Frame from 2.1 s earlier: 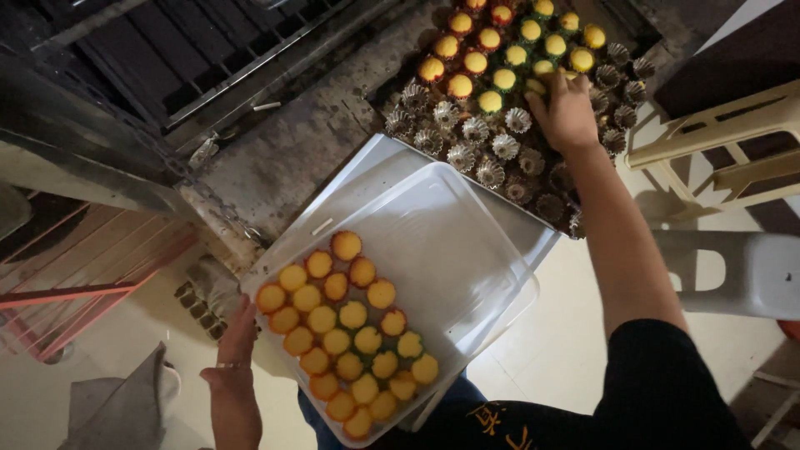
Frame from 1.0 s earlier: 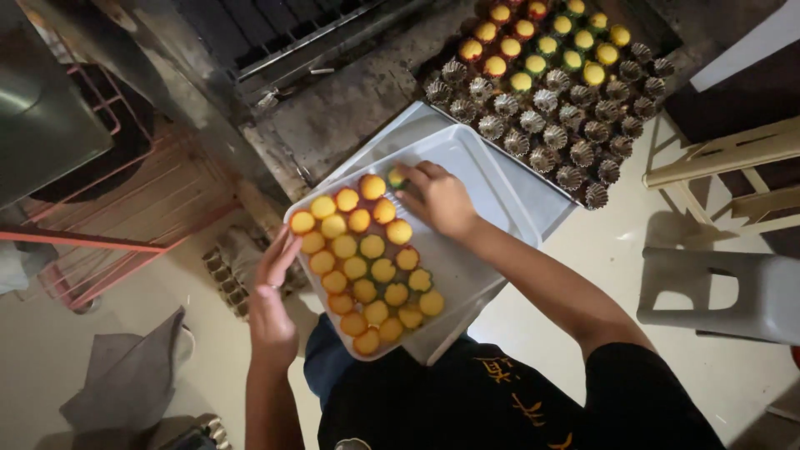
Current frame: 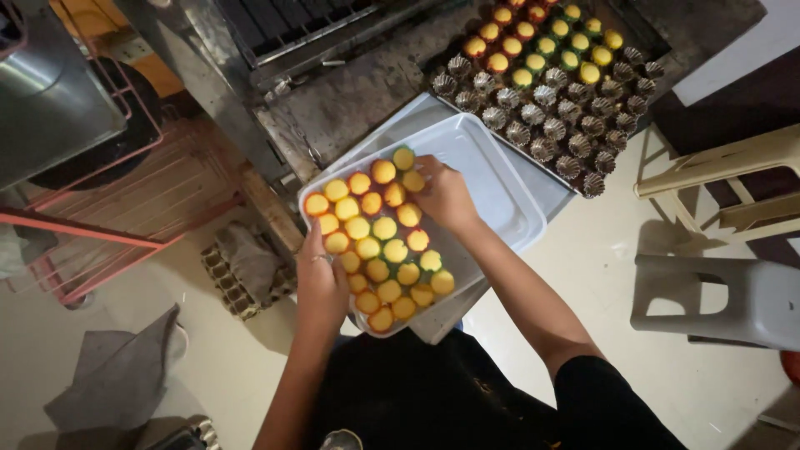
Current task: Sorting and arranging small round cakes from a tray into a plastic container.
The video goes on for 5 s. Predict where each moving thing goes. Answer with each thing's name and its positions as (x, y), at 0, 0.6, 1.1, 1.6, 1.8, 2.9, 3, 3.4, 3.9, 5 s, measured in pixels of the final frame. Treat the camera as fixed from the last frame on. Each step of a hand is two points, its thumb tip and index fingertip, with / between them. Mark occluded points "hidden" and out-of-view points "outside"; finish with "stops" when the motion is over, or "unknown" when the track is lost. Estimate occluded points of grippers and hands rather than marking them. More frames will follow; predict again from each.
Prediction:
yellow cake in red liner: (498, 63) (498, 63) (485, 48) (480, 51) (489, 53) (429, 204) stops
yellow cake in green liner: (521, 77) hidden hidden hidden hidden (434, 224) (432, 224) (440, 228) stops
yellow cake in red liner: (475, 48) (475, 48) (475, 48) (475, 48) (475, 48) (475, 48) (475, 48) (475, 48) (465, 37) (473, 68)
left hand: (333, 261)/(314, 219) (314, 263)/(278, 240) (325, 267)/(301, 243) (327, 271)/(312, 246) (313, 272)/(296, 252) (318, 257)/(306, 233) (315, 257)/(304, 233) (306, 258)/(291, 238) (305, 294)/(288, 277) (305, 290)/(289, 274)
right hand: (410, 194)/(414, 162) (480, 74)/(503, 46) (487, 68)/(495, 38) (486, 66)/(490, 36) (496, 76)/(499, 57) (439, 220)/(442, 197) (438, 220)/(439, 197) (479, 98)/(484, 84) (447, 55)/(460, 26) (468, 68)/(477, 76)

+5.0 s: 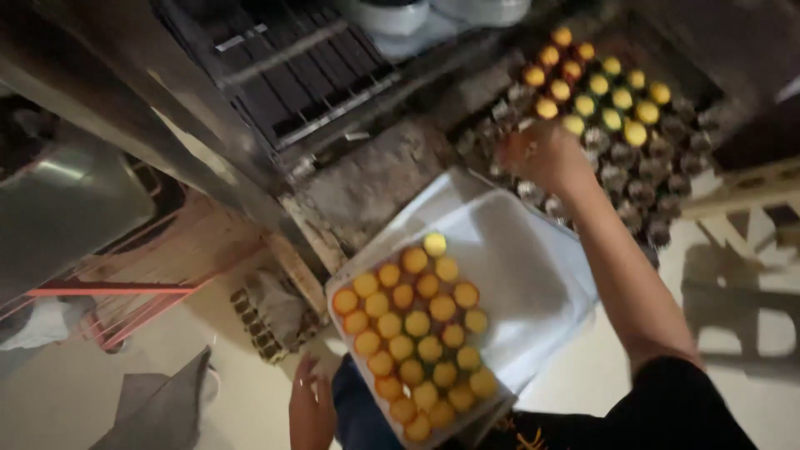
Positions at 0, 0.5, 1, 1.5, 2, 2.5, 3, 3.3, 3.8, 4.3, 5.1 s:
yellow cake in red liner: (512, 150) (489, 362) (488, 367) (495, 355) stops
yellow cake in red liner: hidden hidden hidden hidden hidden (556, 127) (562, 129) (553, 122) (563, 125) (584, 128) (462, 239)
yellow cake in green liner: hidden hidden hidden hidden hidden (581, 143) hidden hidden hidden hidden (484, 255)
fluted metal mold: hidden hidden hidden hidden (522, 374) (618, 218) hidden hidden hidden hidden hidden
left hand: (321, 376)/(305, 355) (322, 383)/(308, 353) (336, 397)/(321, 364) (419, 394)/(421, 366) (483, 354)/(484, 334) (482, 357)/(494, 314) (364, 373)/(353, 338) (361, 365)/(354, 332) (360, 366)/(355, 333) (359, 366)/(350, 332) (335, 394)/(331, 352)
right hand: (507, 151)/(516, 157) (483, 387)/(489, 348) (510, 396)/(502, 351) (526, 383)/(514, 351) (505, 386)/(509, 370) (606, 218)/(612, 204) (536, 139)/(548, 117) (539, 131)/(547, 115) (548, 131)/(563, 113) (575, 129)/(575, 134) (486, 261)/(489, 247)

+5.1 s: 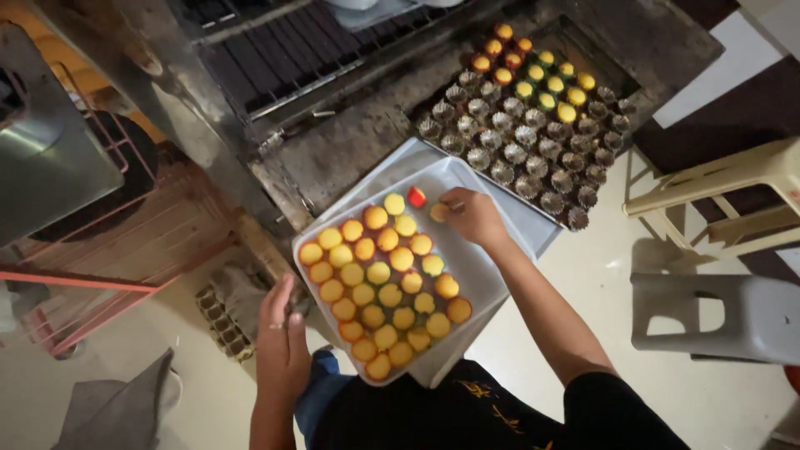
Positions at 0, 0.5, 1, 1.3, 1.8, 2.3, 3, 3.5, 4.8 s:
yellow cake in green liner: (439, 212) (431, 215) (423, 218) (419, 217) (428, 220) stops
yellow cake in green liner: (546, 101) (546, 101) (546, 101) (546, 101) (546, 101) (546, 104) (446, 231) stops
yellow cake in green liner: (566, 112) (566, 112) (566, 112) (566, 112) hidden hidden hidden (446, 251) (459, 261)
left hand: (294, 315)/(289, 278) (299, 324)/(293, 288) (289, 325)/(291, 294) (298, 314)/(303, 289) (268, 325)/(261, 307) (270, 336)/(261, 322) (298, 291)/(301, 272) (289, 296)/(291, 272) (308, 321)/(302, 304)
right hand: (439, 214)/(442, 203) (409, 205)/(409, 190) (425, 217)/(429, 208) (433, 215)/(436, 208) (542, 117)/(565, 99) (541, 115)/(552, 101) (441, 245)/(458, 229) (444, 249)/(450, 233) (492, 87)/(515, 62)

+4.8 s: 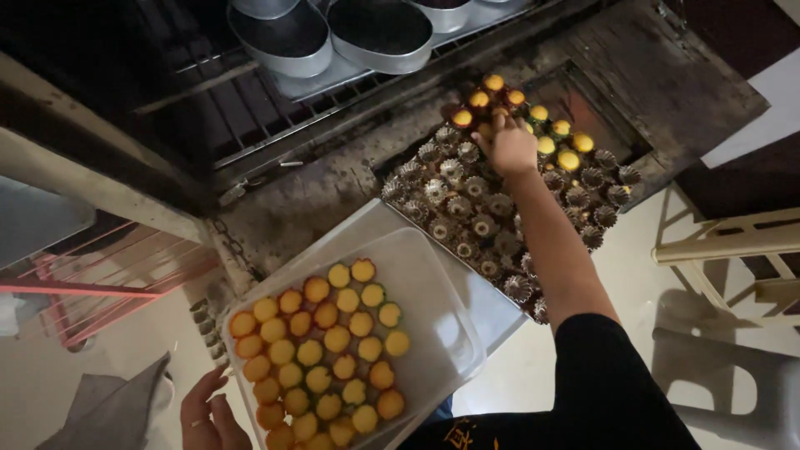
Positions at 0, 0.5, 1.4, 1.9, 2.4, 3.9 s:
yellow cake in red liner: (484, 130) (460, 203) (400, 377) hidden hidden (414, 349)
fluted metal mold: hidden hidden hidden (434, 372) (550, 228) hidden
left hand: (214, 397)/(215, 375) (201, 391)/(200, 367) (184, 406)/(192, 378) (406, 402)/(413, 357) (411, 401)/(423, 342) (376, 373)/(360, 332)
right hand: (472, 135)/(502, 108) (453, 211)/(466, 202) (411, 400)/(408, 356) (412, 387)/(424, 348) (535, 246)/(549, 215) (567, 152)/(575, 126)

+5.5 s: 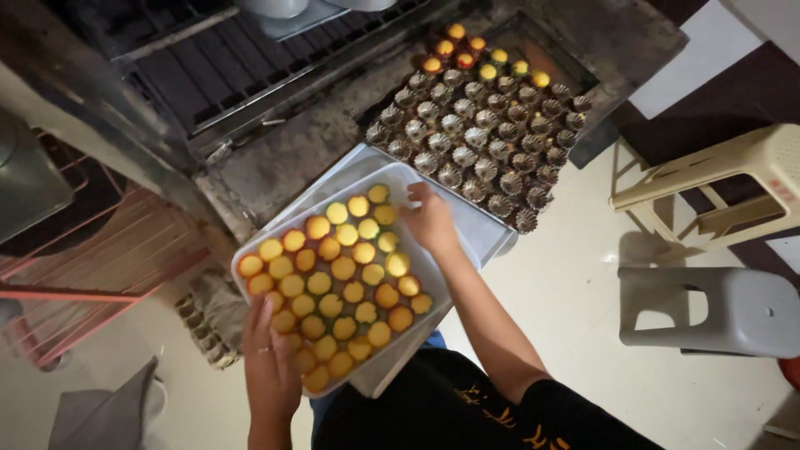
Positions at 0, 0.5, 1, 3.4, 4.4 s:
yellow cake in red liner: (444, 49) (444, 49) hidden (467, 153) (560, 324)
yellow cake in red liner: (431, 65) (431, 65) (443, 52) (441, 117) (577, 296)
right hand: (402, 206)/(413, 187) (434, 89)/(440, 65) (446, 74)/(440, 55) (474, 124)/(446, 119) (579, 287)/(550, 264)

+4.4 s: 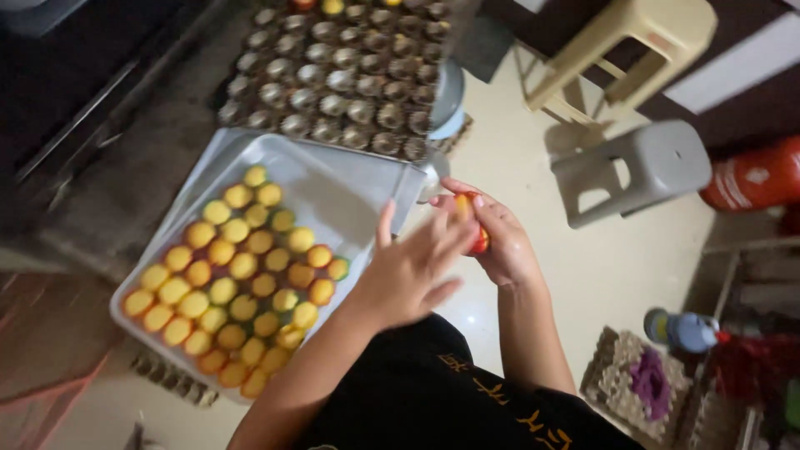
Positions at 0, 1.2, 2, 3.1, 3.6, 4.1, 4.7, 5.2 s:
yellow cake in red liner: (478, 240) (476, 264) (454, 273) (341, 189) (337, 192) (337, 192) hidden hidden
yellow cake in red liner: (462, 206) (466, 228) (444, 234) hidden (348, 213) (357, 206) hidden hidden
left hand: (461, 282)/(471, 227) (464, 244)/(433, 209) (440, 229)/(411, 195) (176, 431)/(139, 431) (199, 392)/(173, 383) (214, 386)/(195, 375) (213, 378)/(197, 366) (194, 410)/(171, 402)
right hand: (479, 197)/(450, 185) (478, 217)/(445, 209) (461, 228)/(434, 219) (342, 192)/(357, 187) (366, 213)/(361, 204) (363, 202)/(364, 185) (323, 212)/(308, 199) (305, 209)/(305, 206)

